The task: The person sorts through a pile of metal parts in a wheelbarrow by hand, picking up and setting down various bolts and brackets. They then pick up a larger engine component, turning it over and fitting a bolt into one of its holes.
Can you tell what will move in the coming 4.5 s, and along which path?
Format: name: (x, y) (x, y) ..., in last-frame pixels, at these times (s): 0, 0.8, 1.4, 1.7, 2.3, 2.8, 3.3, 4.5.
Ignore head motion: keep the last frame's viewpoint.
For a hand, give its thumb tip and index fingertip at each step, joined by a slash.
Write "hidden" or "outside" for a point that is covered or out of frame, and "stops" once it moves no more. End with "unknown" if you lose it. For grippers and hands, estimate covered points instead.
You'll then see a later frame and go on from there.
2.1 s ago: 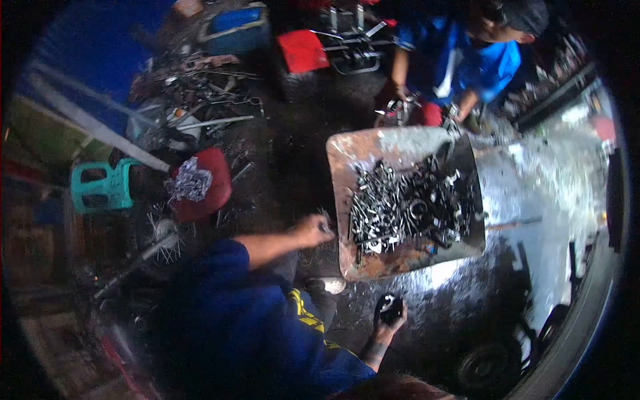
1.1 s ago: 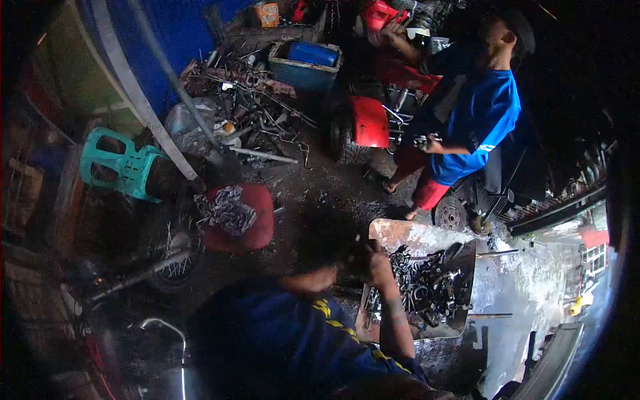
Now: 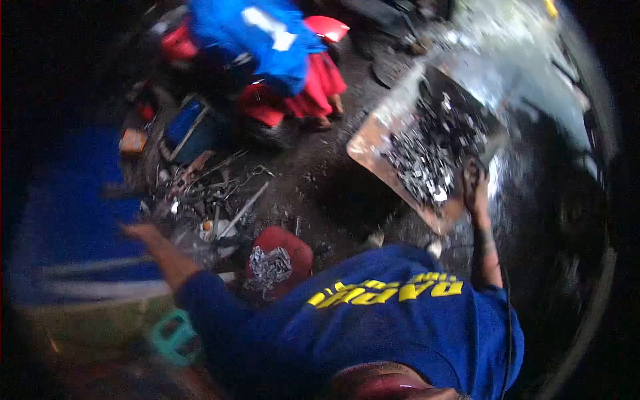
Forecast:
left hand: (119, 218)/(125, 208) (344, 217)/(339, 217) (410, 205)/(406, 204) (409, 204)/(406, 204) (415, 161)/(410, 155) (410, 163)/(405, 161) (411, 170)/(408, 161) (416, 168)/(411, 169)
right hand: (467, 174)/(481, 162) (563, 281)/(565, 287) (540, 212)/(543, 210) (513, 196)/(517, 194) (438, 174)/(445, 168) (437, 180)/(444, 168) (439, 174)/(449, 165) (453, 181)/(440, 178)

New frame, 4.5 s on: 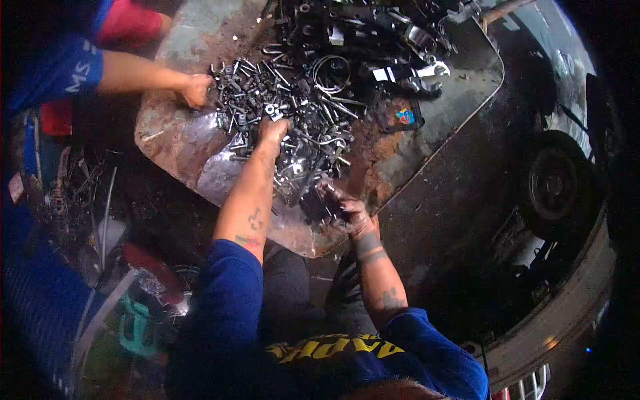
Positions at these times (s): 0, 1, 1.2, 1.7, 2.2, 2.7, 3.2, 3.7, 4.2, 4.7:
handful of metal brackets: (318, 205) (382, 226) (391, 232) (341, 206) (109, 267) hidden hidden hidden hidden hidden
long shiny metal engine part: (275, 117) (314, 122) (401, 44) hidden hidden hidden hidden hidden hidden hidden
left hand: (286, 124)/(280, 120) (328, 110)/(313, 92) (396, 11)/(373, 6) (308, 177)/(330, 170) (106, 278)/(100, 262) (148, 248)/(145, 244) (288, 161)/(276, 142) (329, 156)/(311, 142) (297, 126)/(287, 121) (278, 24)/(256, 7)
right hand: (345, 202)/(318, 180) (420, 225)/(374, 191) (428, 235)/(382, 198) (339, 240)/(357, 182) (298, 207)/(304, 172) (353, 149)/(364, 128) (324, 170)/(348, 146) (334, 163)/(349, 149) (338, 169)/(345, 156) (340, 169)/(347, 157)

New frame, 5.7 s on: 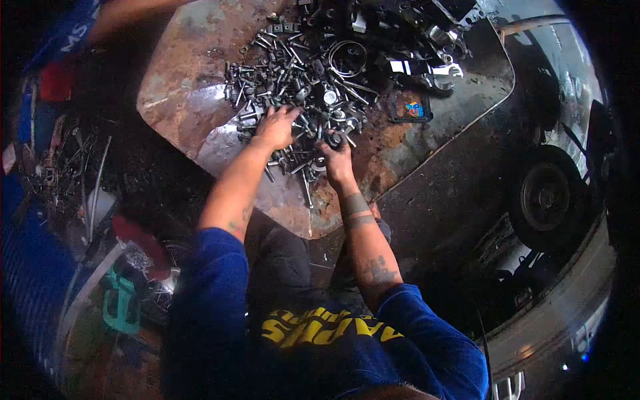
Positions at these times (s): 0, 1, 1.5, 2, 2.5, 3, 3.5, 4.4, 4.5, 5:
handful of dark bolts and fittings: (334, 141) (329, 186) (366, 211) (365, 213) (369, 200) (369, 216) (362, 217) (252, 234) (259, 237) (233, 204)
small silver bracket: hidden hidden hidden hidden hidden hidden (290, 202) (178, 242) (160, 240) hidden
left hand: (293, 133)/(298, 105) (311, 175)/(309, 157) (300, 152)/(296, 132) (321, 133)/(305, 109) (324, 119)/(319, 104) (323, 96)/(323, 94) (290, 180)/(293, 177) (162, 244)/(164, 237) (142, 251)/(142, 242) (108, 236)/(115, 227)
right hand: (318, 140)/(326, 130) (346, 154)/(319, 160) (382, 212)/(360, 197) (391, 212)/(366, 189) (397, 194)/(369, 173) (398, 212)/(369, 197) (372, 203)/(353, 185) (236, 209)/(233, 203) (240, 209)/(237, 204) (213, 218)/(228, 176)

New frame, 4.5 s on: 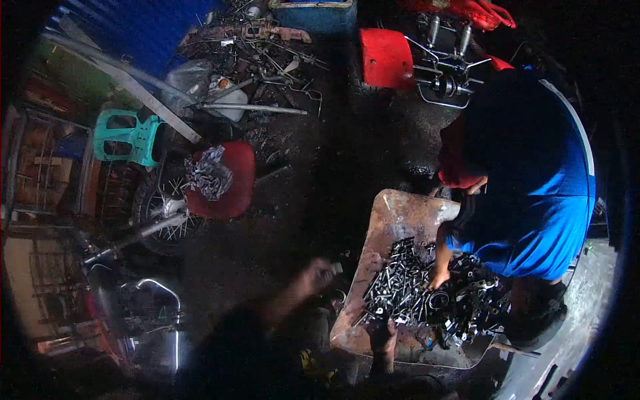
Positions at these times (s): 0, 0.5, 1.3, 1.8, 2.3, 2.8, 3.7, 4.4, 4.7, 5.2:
handful of dark bolts and fittings: (377, 331) (388, 311) hidden hidden hidden hidden hidden hidden hidden hidden
left hand: (302, 243)/(312, 242) (312, 206)/(317, 209) (272, 128)/(274, 127) (393, 282)/(401, 273) (393, 291)/(390, 282) (405, 266)/(411, 268) (413, 252)/(418, 248) (414, 263)/(422, 259) (379, 319)/(398, 310) (370, 297)/(379, 288)
right hand: (392, 318)/(383, 310) (379, 306)/(393, 297) (417, 335)/(429, 340) (395, 322)/(411, 323) (390, 322)/(408, 322) (389, 316)/(408, 319) (390, 313)/(396, 309) (383, 328)/(392, 326) (373, 329)/(381, 326) (383, 325)/(387, 328)

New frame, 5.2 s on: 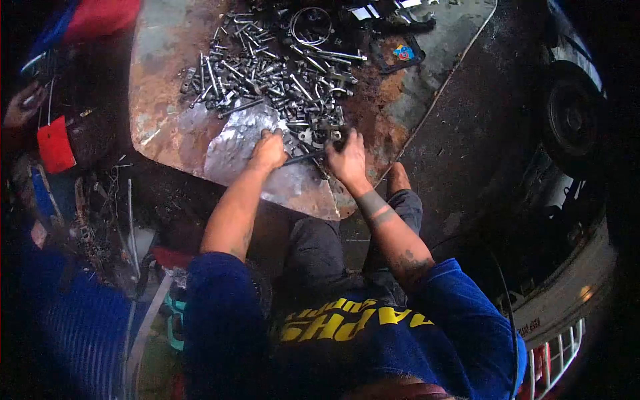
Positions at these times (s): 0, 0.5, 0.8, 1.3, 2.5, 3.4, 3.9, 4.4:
handful of small brackets and clamps: (335, 138) (337, 182) (371, 173) (358, 161) (352, 157) (371, 152) (376, 148) (385, 132)
left hand: (283, 150)/(275, 131) (319, 176)/(313, 146) (331, 151)/(325, 116) (292, 153)/(290, 124) (338, 145)/(317, 123) (334, 118)/(329, 98) (332, 94)/(327, 82) (347, 124)/(342, 103)
right hand: (331, 141)/(345, 129) (364, 156)/(331, 162) (383, 168)/(362, 155) (383, 146)/(356, 137) (372, 130)/(347, 132) (378, 145)/(364, 140) (402, 126)/(374, 125) (397, 121)/(378, 108)

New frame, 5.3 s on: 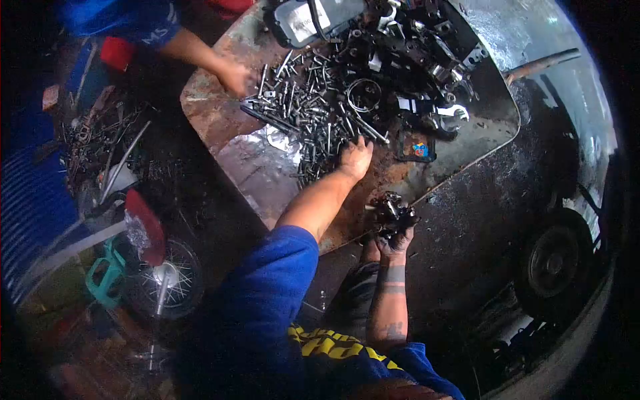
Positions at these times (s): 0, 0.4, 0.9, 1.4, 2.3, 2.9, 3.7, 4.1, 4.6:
handful of small brackets and clamps: (393, 216) (394, 213) (341, 241) (187, 208) hidden hidden hidden hidden hidden
left hand: (366, 153)/(370, 142) (338, 176)/(344, 163) (239, 209)/(251, 203) (99, 207)/(107, 201) (52, 235)/(56, 225) (282, 200)/(281, 190) (338, 173)/(344, 149) (329, 172)/(339, 151) (311, 171)/(310, 154)
right hand: (416, 215)/(404, 200) (418, 211)/(394, 192) (329, 233)/(327, 219) (180, 208)/(183, 200) (137, 194)/(131, 167) (372, 160)/(383, 155) (354, 168)/(375, 162) (346, 162)/(365, 151) (353, 167)/(360, 153)

